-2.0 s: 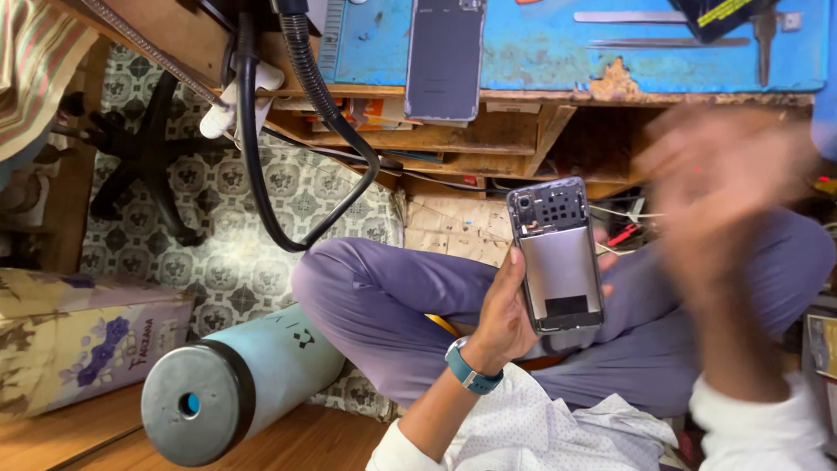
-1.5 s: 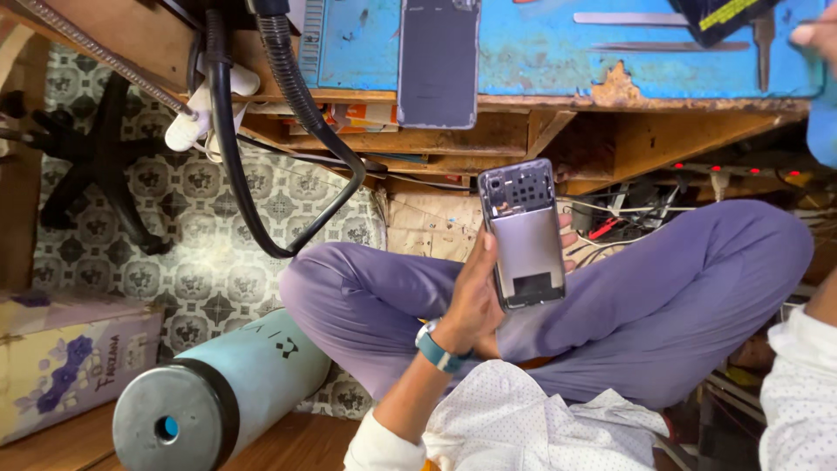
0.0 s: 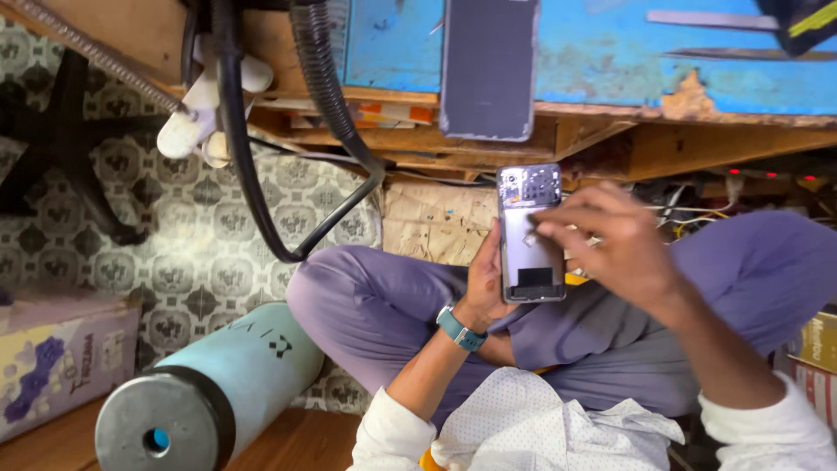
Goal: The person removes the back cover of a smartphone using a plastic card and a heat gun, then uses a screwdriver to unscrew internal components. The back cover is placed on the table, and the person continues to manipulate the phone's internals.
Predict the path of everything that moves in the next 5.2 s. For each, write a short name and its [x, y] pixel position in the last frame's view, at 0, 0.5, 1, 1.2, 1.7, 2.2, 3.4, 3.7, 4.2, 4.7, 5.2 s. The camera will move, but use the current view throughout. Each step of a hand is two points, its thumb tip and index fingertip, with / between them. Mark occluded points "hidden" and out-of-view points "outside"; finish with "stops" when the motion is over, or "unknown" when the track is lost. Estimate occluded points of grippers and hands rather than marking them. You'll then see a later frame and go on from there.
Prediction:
opened smartphone: [531, 233] [537, 238] [538, 238] [537, 239] [537, 241] [536, 261] [546, 246] stops
red precision screwdriver: hidden hidden hidden hidden [712, 183] [652, 190] [607, 220] [553, 225] [559, 220] [559, 224] [581, 221]
small square silver magnet: [532, 237] [534, 258] stops
left hand: [494, 221]/[550, 220] [501, 218]/[570, 208] [500, 217]/[570, 207] [499, 219]/[569, 209] [500, 222]/[555, 209] [491, 231]/[541, 200] [508, 228]/[548, 228] [505, 226]/[543, 228] [508, 230]/[537, 215] [514, 233]/[538, 214] [510, 225]/[546, 221]
right hand: [566, 221]/[562, 214] [742, 22]/outside [716, 39]/outside [710, 48]/outside [670, 187]/[725, 130] [624, 210]/[697, 182] [584, 221]/[645, 213] [554, 229]/[555, 225] [552, 222]/[576, 204] [570, 216]/[590, 209] [560, 221]/[609, 208]

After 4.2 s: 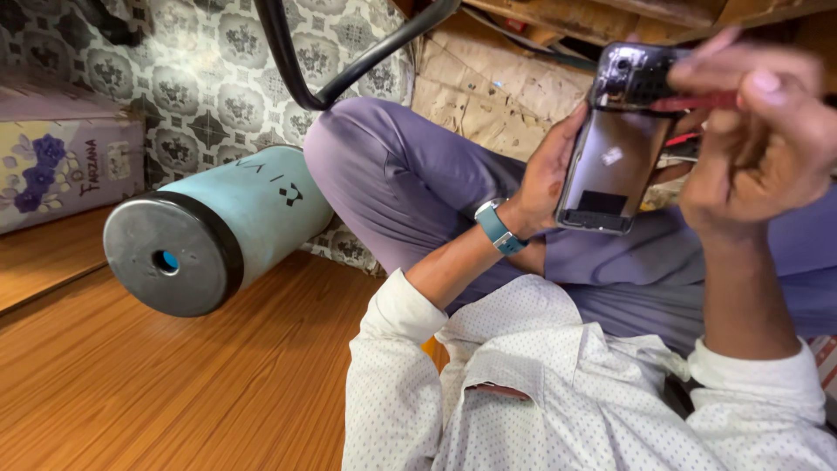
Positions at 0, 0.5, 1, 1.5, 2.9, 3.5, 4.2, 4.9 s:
red precision screwdriver: [697, 102] [689, 110] [721, 111] [754, 91] [720, 112] [660, 119] [655, 118] [650, 117]
left hand: [576, 124]/[617, 110] [582, 129]/[618, 110] [579, 118]/[628, 120] [584, 113]/[636, 118] [583, 118]/[631, 122] [580, 124]/[624, 121] stops
right hand: [679, 106]/[742, 77] [707, 102]/[755, 90] [681, 110]/[787, 92] [684, 106]/outside [663, 114]/[807, 107] [633, 112]/[672, 99] [632, 107]/[671, 99] [636, 116]/[681, 107]

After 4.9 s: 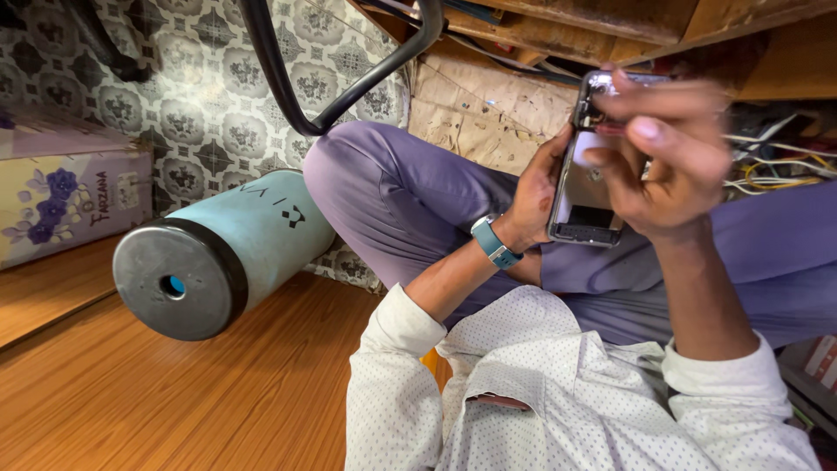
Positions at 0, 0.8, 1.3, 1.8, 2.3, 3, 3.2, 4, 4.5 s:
red precision screwdriver: [615, 128] [616, 122] [662, 114] [729, 105] [721, 146] [632, 196] [621, 187] [629, 184] [624, 179]
small square silver magnet: [594, 173] [594, 173] [594, 173] [594, 173] [594, 173] [594, 172] [595, 164] [595, 160] [605, 156]
left hand: [564, 141]/[602, 131] [567, 135]/[614, 135] [567, 130]/[616, 136] [564, 128]/[614, 130] [566, 114]/[634, 97] [564, 114]/[633, 86] [563, 115]/[631, 92] [563, 116]/[633, 85] [569, 120]/[632, 92]
right hand: [604, 128]/[639, 118] [617, 124]/[645, 110] [627, 119]/[721, 91] [680, 135]/[835, 104] [640, 158]/[700, 120] [617, 183]/[628, 155] [600, 171]/[608, 155] [598, 172]/[622, 149] [614, 166]/[615, 152]

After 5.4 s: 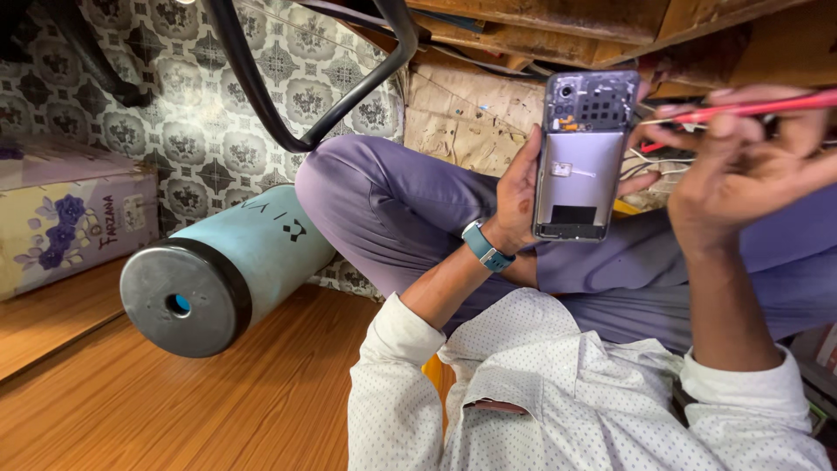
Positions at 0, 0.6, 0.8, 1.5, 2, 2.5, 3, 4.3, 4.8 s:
red precision screwdriver: [745, 110] [716, 110] [684, 121] [667, 128] [651, 136] [662, 136] hidden [748, 100] [718, 115]
left hand: [533, 122]/[611, 115] [529, 125]/[602, 129] [528, 131]/[589, 134] [531, 126]/[594, 137] [529, 130]/[591, 140] [530, 130]/[591, 138] [522, 121]/[601, 85] [527, 129]/[605, 105] [532, 137]/[594, 141]
right hand: [721, 117]/[802, 100] [676, 115]/[791, 115] [660, 116]/[774, 114] [631, 122]/[641, 101] [632, 137]/[637, 117] [629, 130]/[694, 126] [684, 137]/[768, 117] [706, 125]/outside [668, 127]/[798, 118]

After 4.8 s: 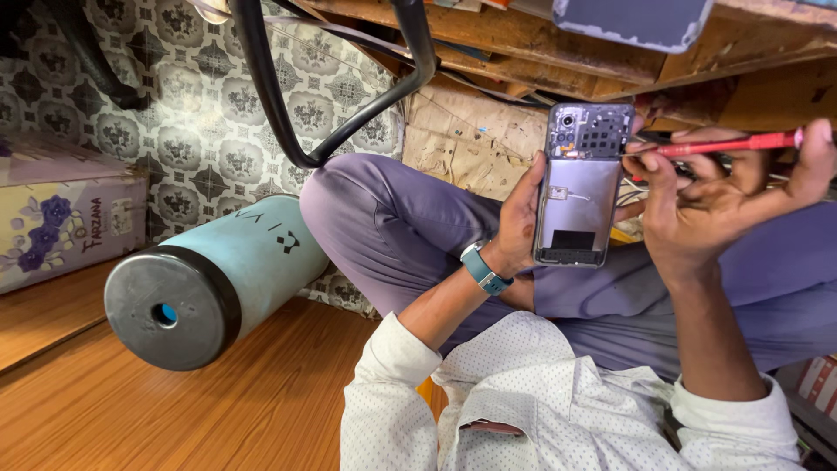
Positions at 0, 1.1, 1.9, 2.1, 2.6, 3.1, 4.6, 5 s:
red precision screwdriver: [719, 145] [681, 175] [671, 164] [656, 172] [680, 159] [674, 176] [643, 161] [659, 153]
left hand: [537, 155]/[596, 162] [539, 153]/[596, 155] [544, 150]/[612, 158] [539, 150]/[597, 158] [541, 148]/[601, 157] [543, 156]/[595, 167] [528, 144]/[587, 144] [533, 150]/[601, 148]
right hand: [670, 154]/[796, 153] [637, 167]/[659, 156] [639, 163]/[667, 151] [638, 169]/[661, 157] [639, 165]/[661, 152] [637, 172]/[658, 163] [636, 151]/[680, 152] [652, 148]/[696, 142]

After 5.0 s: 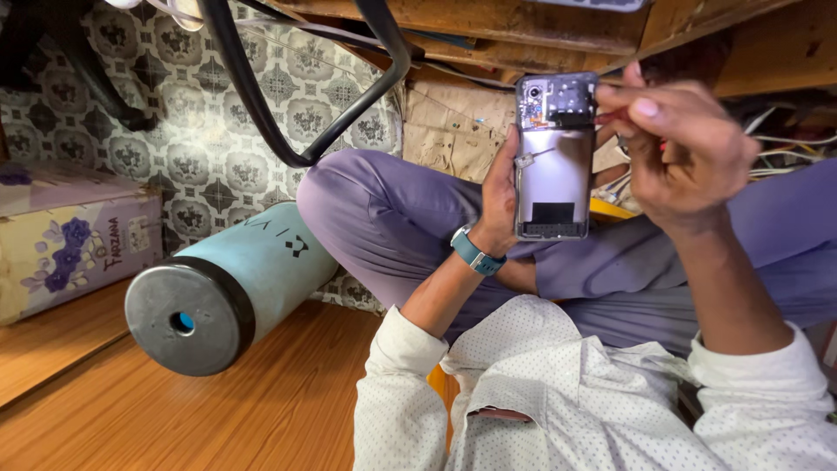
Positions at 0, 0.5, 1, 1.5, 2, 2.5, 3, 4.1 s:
opened smartphone: [556, 157] [549, 158] [557, 154] [562, 157] [565, 151] stops
red precision screwdriver: [620, 115] [621, 123] [641, 127] [655, 117] [652, 117] [679, 87] [686, 82] [718, 99]
small square silver magnet: [524, 161] [524, 161] [524, 161] [524, 161] [524, 161] [524, 161] [524, 161] [625, 111]
left hand: [511, 130]/[577, 120] [505, 135]/[553, 124] [511, 129]/[572, 135] [516, 119]/[597, 111] [514, 128]/[568, 137] [519, 120]/[575, 122] [522, 115]/[591, 113] [516, 123]/[583, 119]
right hand: [616, 111]/[650, 98] [619, 116]/[659, 111] [638, 116]/[664, 108] [638, 115]/[651, 110] [635, 115]/[689, 91] [632, 110]/[724, 85] [639, 105]/[694, 62] [618, 135]/[692, 76]

